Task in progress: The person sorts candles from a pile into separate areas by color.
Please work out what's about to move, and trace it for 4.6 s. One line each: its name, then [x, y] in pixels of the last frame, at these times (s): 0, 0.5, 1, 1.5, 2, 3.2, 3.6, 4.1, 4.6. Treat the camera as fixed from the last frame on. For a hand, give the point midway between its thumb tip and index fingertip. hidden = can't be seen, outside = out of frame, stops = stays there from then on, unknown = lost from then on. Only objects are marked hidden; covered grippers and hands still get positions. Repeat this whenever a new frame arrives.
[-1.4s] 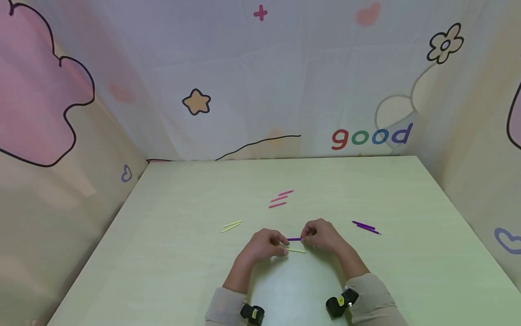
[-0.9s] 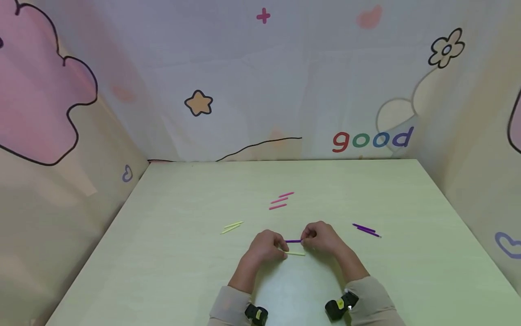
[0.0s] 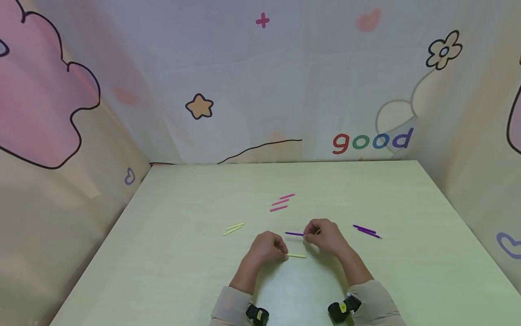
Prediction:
purple candle: [296, 234] [300, 234] [316, 233] [334, 230] [353, 230] [370, 236] stops
yellow candle: [296, 256] [296, 256] [295, 255] [296, 255] [296, 255] [296, 255] [296, 256] [296, 256] [290, 241]
left hand: [288, 249] [288, 249] [287, 248] [287, 248] [287, 249] [287, 249] [287, 248] [288, 249] [283, 235]
right hand: [305, 231] [311, 232] [325, 232] [341, 230] [360, 231] [377, 236] [377, 236] [374, 235] [371, 230]

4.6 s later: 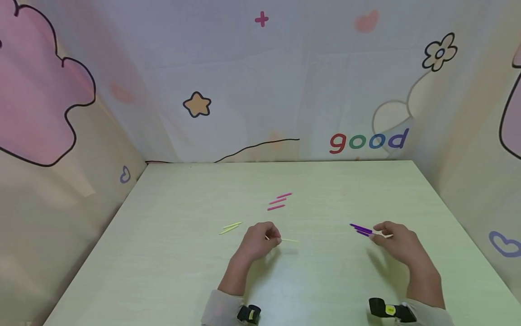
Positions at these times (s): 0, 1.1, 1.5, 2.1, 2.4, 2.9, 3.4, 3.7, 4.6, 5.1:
yellow candle: [287, 240] [267, 239] [255, 238] [241, 237] [235, 237] [225, 236] stops
left hand: [281, 234] [261, 235] [250, 235] [237, 234] [230, 234] [222, 232] [220, 232] [220, 233] [231, 232] [223, 231]
right hand: [367, 228] [335, 231] [324, 231] [304, 233] [296, 235] [290, 230] [276, 230] [272, 231] [301, 230] [338, 221]

